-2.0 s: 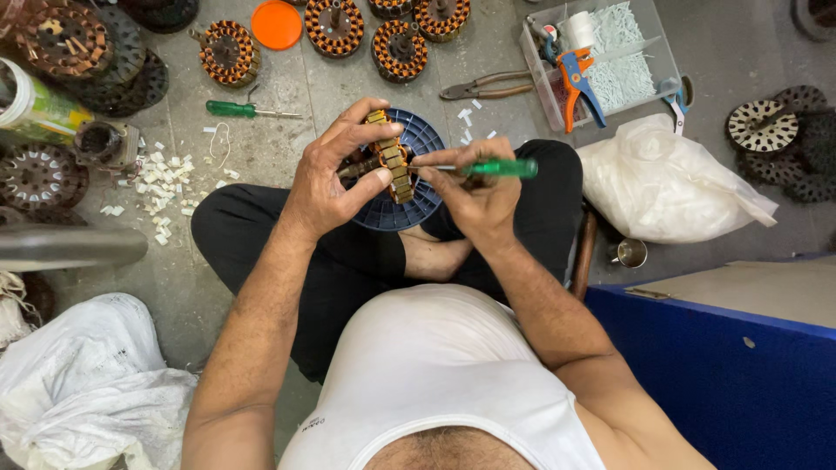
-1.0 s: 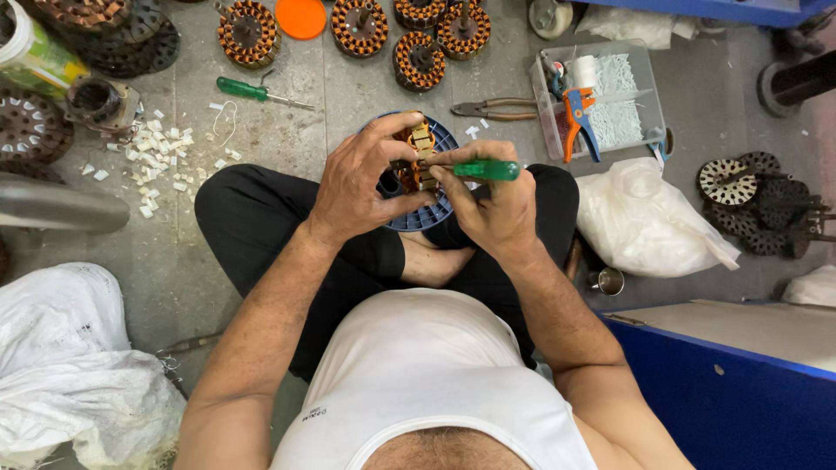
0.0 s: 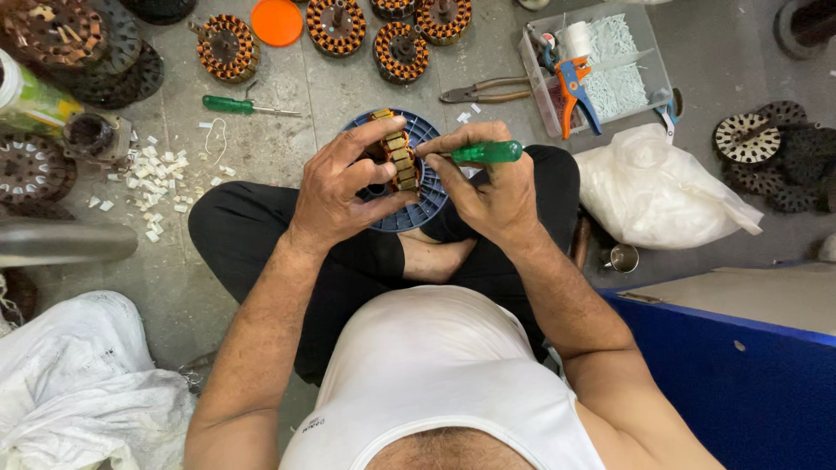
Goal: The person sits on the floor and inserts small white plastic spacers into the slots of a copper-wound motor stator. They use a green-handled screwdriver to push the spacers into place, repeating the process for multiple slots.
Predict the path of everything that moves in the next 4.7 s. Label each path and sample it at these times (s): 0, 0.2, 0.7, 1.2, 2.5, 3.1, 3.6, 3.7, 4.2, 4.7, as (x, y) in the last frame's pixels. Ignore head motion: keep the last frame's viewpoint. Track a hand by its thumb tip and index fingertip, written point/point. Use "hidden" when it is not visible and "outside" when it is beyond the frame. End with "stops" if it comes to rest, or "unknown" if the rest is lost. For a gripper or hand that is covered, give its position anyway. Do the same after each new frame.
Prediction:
small white plastic spacer: hidden hidden hidden hidden hidden hidden (452, 255) (449, 254) (443, 210) (437, 165)
left hand: (419, 199)/(383, 176) (420, 201)/(383, 181) (418, 204)/(387, 178) (417, 209)/(384, 180) (384, 178)/(358, 150) (410, 228)/(402, 215) (441, 260)/(444, 250) (441, 258)/(439, 245) (436, 264)/(432, 253) (398, 167)/(400, 111)
right hand: (430, 156)/(453, 137) (425, 161)/(446, 143) (433, 162)/(452, 141) (439, 156)/(464, 125) (495, 133)/(505, 109) (495, 165)/(508, 156) (456, 268)/(453, 241) (452, 265)/(448, 244) (448, 259)/(446, 250) (444, 177)/(447, 159)

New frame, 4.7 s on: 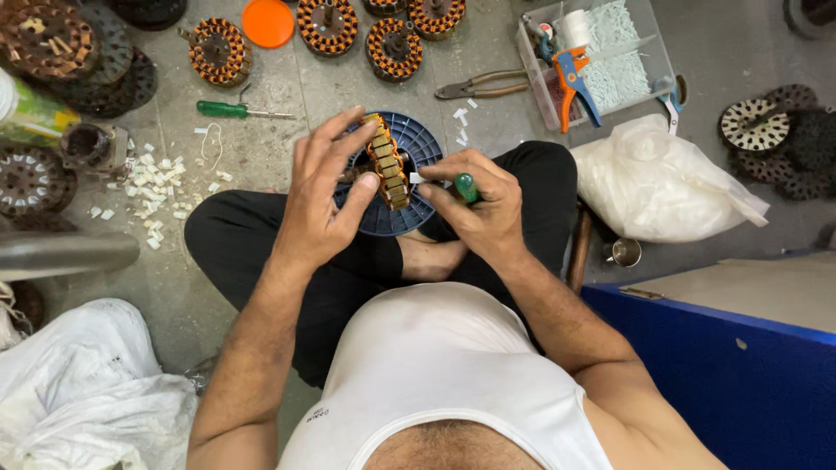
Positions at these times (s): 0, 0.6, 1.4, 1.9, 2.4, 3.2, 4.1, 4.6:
left hand: (374, 181)/(373, 125) (384, 178)/(391, 122) (386, 178)/(390, 126) (384, 182)/(389, 127) (386, 184)/(389, 128) (384, 187)/(387, 125) (382, 192)/(387, 124) (400, 214)/(376, 122)
right hand: (423, 190)/(425, 171) (419, 176)/(422, 159) (412, 174)/(417, 165) (411, 174)/(419, 163) (413, 173)/(418, 157) (409, 174)/(409, 160) (407, 176)/(409, 147) (477, 165)/(474, 179)

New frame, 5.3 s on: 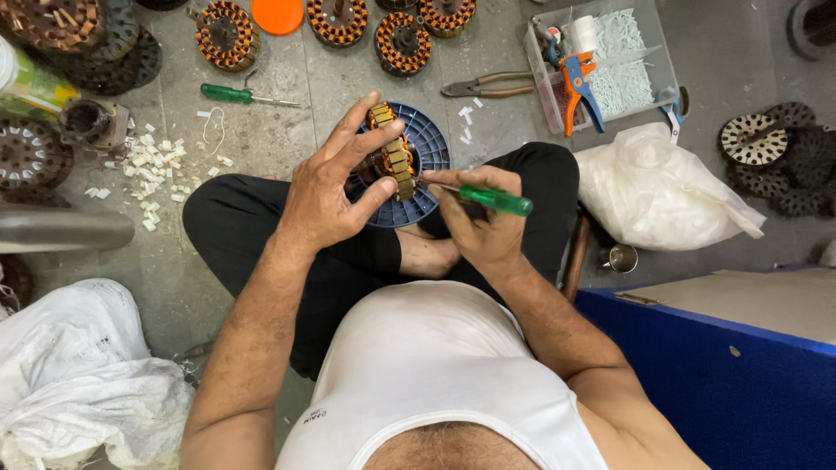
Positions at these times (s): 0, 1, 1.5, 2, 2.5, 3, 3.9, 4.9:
left hand: (393, 188)/(396, 130) (388, 184)/(393, 133) (384, 184)/(390, 134) (386, 177)/(392, 134) (384, 172)/(391, 137) (381, 170)/(389, 133) (387, 171)/(388, 133) (367, 177)/(338, 116)
right hand: (438, 190)/(467, 172) (428, 181)/(456, 169) (427, 190)/(452, 191) (431, 182)/(461, 170) (419, 162)/(443, 144) (417, 168)/(444, 160) (414, 171)/(440, 160) (490, 104)/(479, 97)

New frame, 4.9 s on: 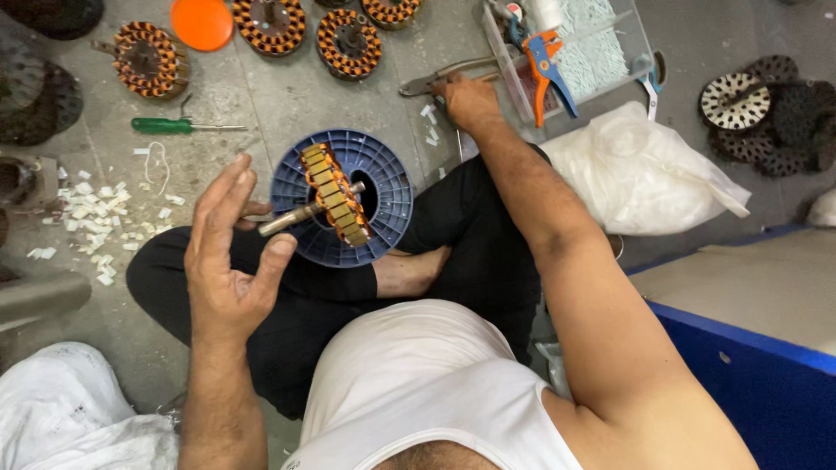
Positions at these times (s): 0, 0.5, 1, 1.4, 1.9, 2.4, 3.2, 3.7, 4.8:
small white plastic spacer: hidden hidden hidden (390, 273) (376, 306) (367, 258) (362, 215) (359, 221) (354, 214)
left hand: (295, 235)/(249, 176) (280, 251)/(237, 201) (266, 273)/(235, 243) (383, 294)/(376, 268) (374, 304)/(369, 293) (361, 265)/(347, 250) (345, 224)/(338, 170) (342, 226)/(335, 174) (338, 233)/(331, 177)
right hand: (450, 96)/(438, 90) (440, 97)/(435, 94) (447, 104)/(448, 96) (413, 266)/(399, 248) (397, 291)/(392, 280) (393, 253)/(385, 242) (375, 214)/(381, 204) (374, 218)/(374, 213) (375, 207)/(372, 192)

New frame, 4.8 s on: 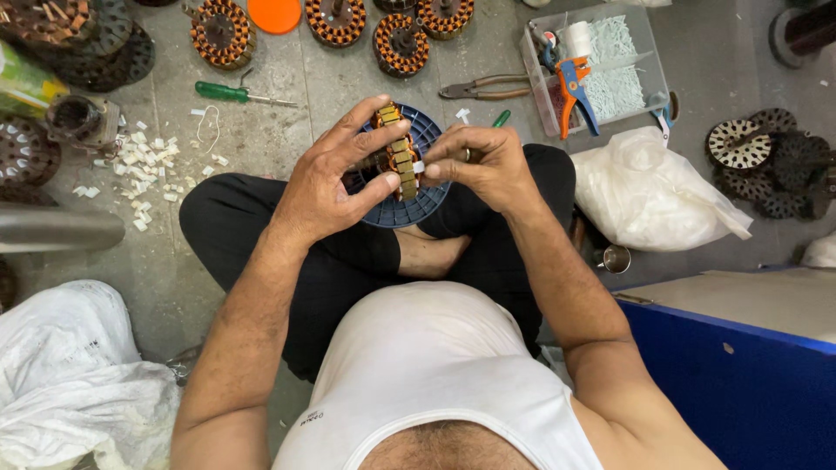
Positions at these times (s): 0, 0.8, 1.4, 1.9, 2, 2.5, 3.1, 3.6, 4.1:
left hand: (395, 186)/(405, 129) (399, 189)/(403, 131) (388, 188)/(402, 130) (388, 187)/(403, 127) (388, 192)/(404, 127) (406, 207)/(403, 129) (406, 198)/(399, 128) (406, 198)/(399, 130) (405, 206)/(399, 137)
right hand: (429, 171)/(429, 157) (418, 177)/(417, 163) (413, 174)/(419, 165) (417, 173)/(427, 159) (418, 172)/(426, 160) (445, 138)/(451, 130) (480, 134)/(500, 113) (495, 109)/(512, 84) (439, 201)/(470, 183)

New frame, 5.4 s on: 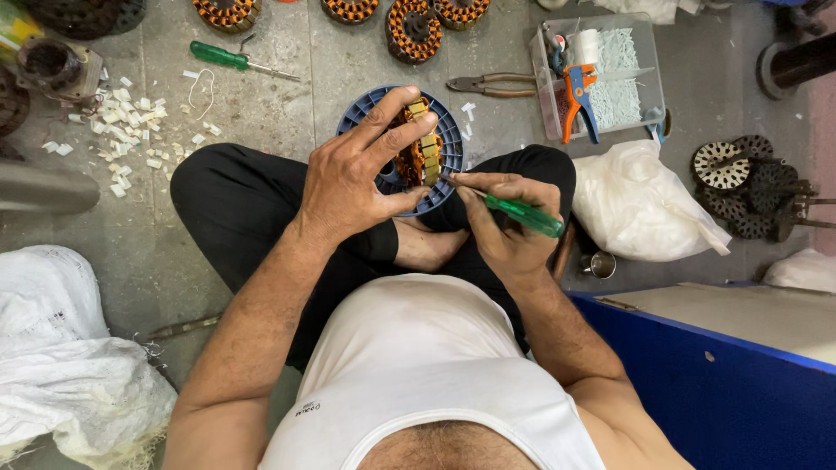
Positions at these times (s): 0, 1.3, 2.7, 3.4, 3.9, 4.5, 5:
left hand: (427, 193)/(433, 121) (423, 177)/(438, 118) (414, 166)/(426, 128) (408, 170)/(421, 131) (404, 176)/(425, 127) (431, 193)/(423, 116) (433, 196)/(416, 131)
right hand: (468, 192)/(503, 186) (450, 176)/(452, 158) (452, 164)/(489, 150) (447, 179)/(481, 180) (469, 174)/(513, 161) (429, 156)/(450, 132) (464, 132)/(492, 106)

